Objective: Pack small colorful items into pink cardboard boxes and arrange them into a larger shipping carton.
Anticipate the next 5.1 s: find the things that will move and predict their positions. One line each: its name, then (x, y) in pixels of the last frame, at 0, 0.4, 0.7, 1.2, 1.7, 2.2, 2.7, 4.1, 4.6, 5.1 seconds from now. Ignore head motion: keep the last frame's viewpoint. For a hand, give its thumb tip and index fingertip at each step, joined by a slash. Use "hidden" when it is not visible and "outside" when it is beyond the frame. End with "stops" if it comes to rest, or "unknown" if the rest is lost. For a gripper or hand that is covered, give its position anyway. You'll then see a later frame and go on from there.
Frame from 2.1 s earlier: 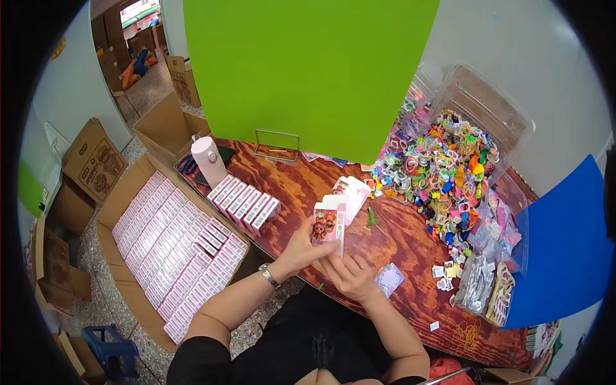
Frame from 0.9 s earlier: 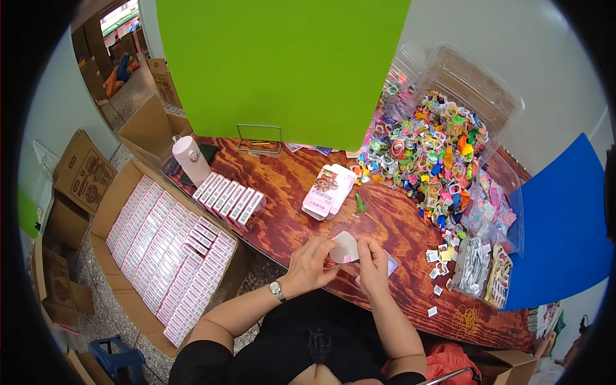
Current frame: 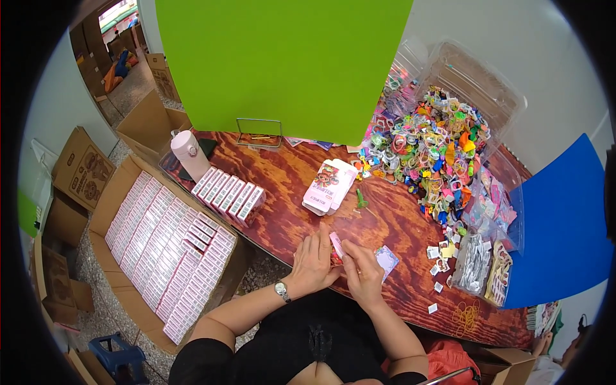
pink cardboard box: (335, 249) (336, 250) (342, 249) (338, 252) (343, 254) (339, 261) (341, 256) (344, 260) stops
purple picture card: (386, 261) (386, 261) (386, 261) (383, 262) (380, 248) (362, 258) (351, 255) stops
small picture sticker: hidden hidden hidden hidden hidden hidden (444, 263) (440, 264) (429, 266) (426, 274)
left hand: (338, 265)/(322, 224) (338, 265)/(326, 225) (342, 281)/(324, 225) (345, 273)/(335, 233) (352, 272)/(338, 244) (344, 275)/(340, 247) (339, 270)/(332, 241) (342, 276)/(338, 244) stops
right hand: (345, 256)/(346, 242) (342, 259)/(344, 244) (367, 247)/(363, 239) (380, 267)/(394, 253) (392, 252)/(394, 247) (362, 263)/(361, 252) (398, 250)/(402, 241) (431, 266)/(437, 262) (423, 273)/(433, 269) (425, 273)/(428, 275)

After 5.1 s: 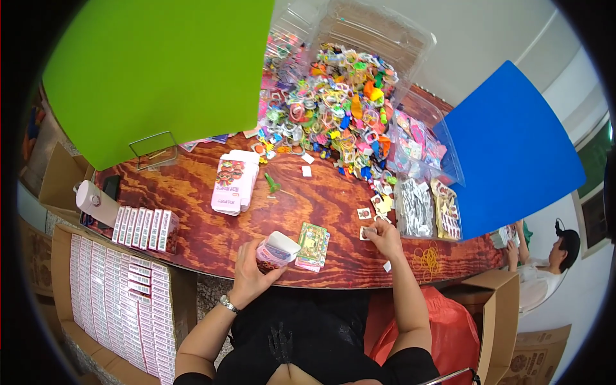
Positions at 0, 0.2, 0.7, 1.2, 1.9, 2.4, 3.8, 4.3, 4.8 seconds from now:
pink cardboard box: (276, 251) (273, 250) (292, 247) (293, 248) (289, 245) hidden (290, 246) (279, 242) (278, 245)
small picture sticker: (366, 233) (378, 248) (374, 261) hidden hidden hidden hidden hidden hidden
blue plastic toy: hidden hidden hidden hidden (341, 170) (341, 175) hidden hidden (289, 240)
small orange-red toy: hidden hidden hidden hidden (346, 170) (329, 194) (319, 200) stops
left hand: (284, 269)/(265, 239) (280, 266)/(261, 237) (294, 263)/(279, 236) (295, 263)/(282, 232) (291, 263)/(273, 229) unknown
right hand: (366, 231)/(370, 231) (379, 245)/(382, 245) (374, 261)/(378, 260) (304, 246)/(302, 239) (343, 173)/(346, 164) (328, 198)/(329, 187) (324, 199)/(321, 190) (290, 239)/(280, 230) (289, 247)/(288, 233)

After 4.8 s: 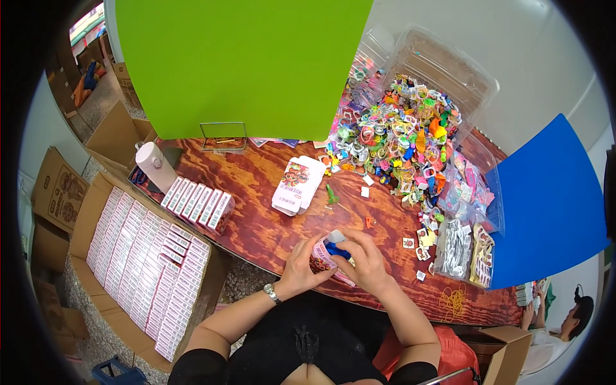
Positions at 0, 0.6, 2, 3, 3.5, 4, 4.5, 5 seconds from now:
pink cardboard box: (325, 253) (327, 251) (324, 256) (319, 252) (259, 233) (223, 213) (227, 219) (227, 219)
pink cardboard box: (294, 184) (294, 184) (294, 184) (294, 184) (294, 184) (291, 187) (283, 216) (304, 231)
left hand: (334, 269)/(322, 233) (335, 270)/(319, 230) (330, 269)/(315, 226) (325, 267)/(310, 227) (266, 238)/(260, 209) (247, 210)/(230, 185) (304, 230)/(276, 196) (319, 249)/(289, 213)
right hand: (337, 257)/(340, 243) (340, 267)/(342, 249) (336, 257)/(335, 246) (321, 261)/(321, 240) (305, 239)/(304, 216) (297, 217)/(294, 201) (303, 263)/(292, 253) (316, 252)/(319, 239)

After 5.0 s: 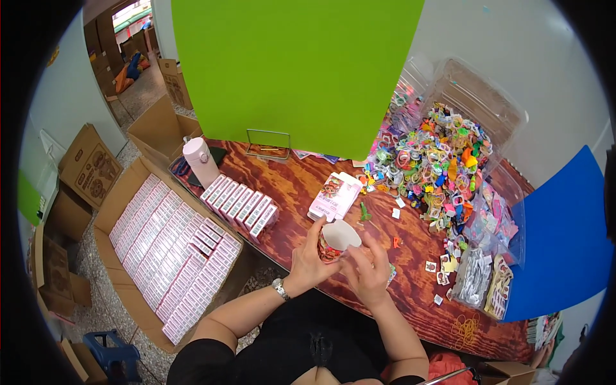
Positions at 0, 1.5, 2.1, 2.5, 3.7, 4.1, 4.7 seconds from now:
pink cardboard box: (336, 241) (341, 259) (345, 273) (342, 265) stops
green picture card: (391, 272) (391, 272) (391, 272) (378, 271) (353, 263) stops
left hand: (346, 260)/(323, 223) (341, 275)/(329, 231) (351, 294)/(344, 244) (346, 285)/(337, 244) (346, 282)/(338, 255) (339, 280)/(328, 256) (341, 282)/(330, 257)
right hand: (344, 262)/(349, 250) (348, 268)/(352, 251) (356, 267)/(355, 257) (376, 279)/(388, 260) (354, 278)/(352, 263) (380, 274)/(380, 265) (424, 260)/(432, 253)

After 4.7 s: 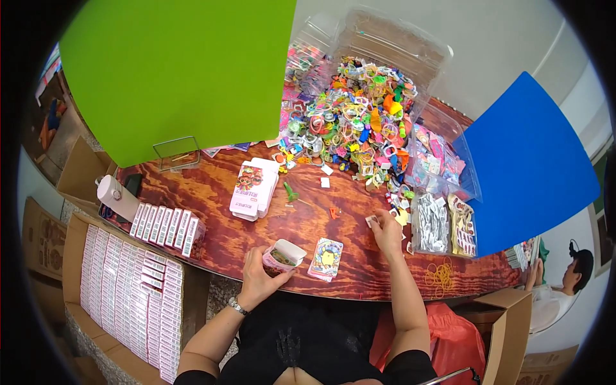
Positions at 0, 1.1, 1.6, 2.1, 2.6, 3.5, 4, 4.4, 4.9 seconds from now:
green picture card: (282, 257) (285, 261) (283, 252) (281, 244) (283, 246) hidden hidden hidden hidden
small picture sticker: (372, 221) (318, 189) hidden hidden hidden hidden hidden hidden hidden
left hand: (290, 272)/(269, 250) (295, 272)/(275, 247) (292, 264)/(272, 237) (290, 264)/(267, 234) (294, 265)/(270, 235) (296, 266)/(271, 232) (302, 269)/(276, 240) (302, 271)/(280, 246) (298, 269)/(272, 237)
right hand: (371, 220)/(377, 210) (319, 189)/(324, 186) (297, 253)/(290, 241) (307, 239)/(301, 224) (379, 182)/(381, 180) (298, 250)/(292, 244) (300, 257)/(298, 248) (300, 258)/(298, 246) (296, 258)/(291, 246)

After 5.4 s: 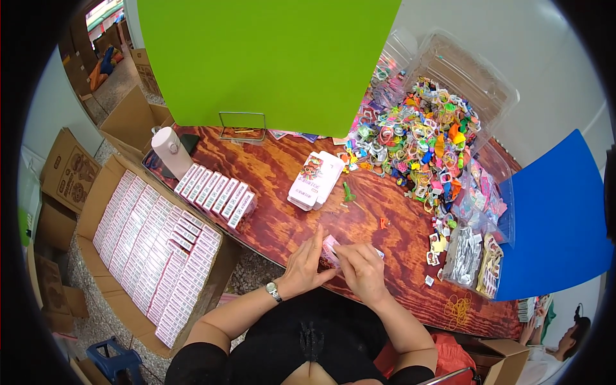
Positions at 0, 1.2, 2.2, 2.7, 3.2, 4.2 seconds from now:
pink cardboard box: (330, 251) (326, 251) (247, 210) (250, 215) stops
pink cardboard box: (310, 178) (310, 178) (311, 181) (303, 208) (316, 223) (323, 242)
left hand: (335, 268)/(319, 224) (333, 268)/(318, 224) (263, 210)/(261, 185) (306, 222)/(289, 192) (328, 243)/(302, 209) (325, 256)/(316, 217)
right hand: (341, 255)/(339, 247) (333, 260)/(334, 243) (314, 206)/(311, 196) (316, 254)/(308, 244) (328, 250)/(333, 239) (329, 246)/(332, 238)

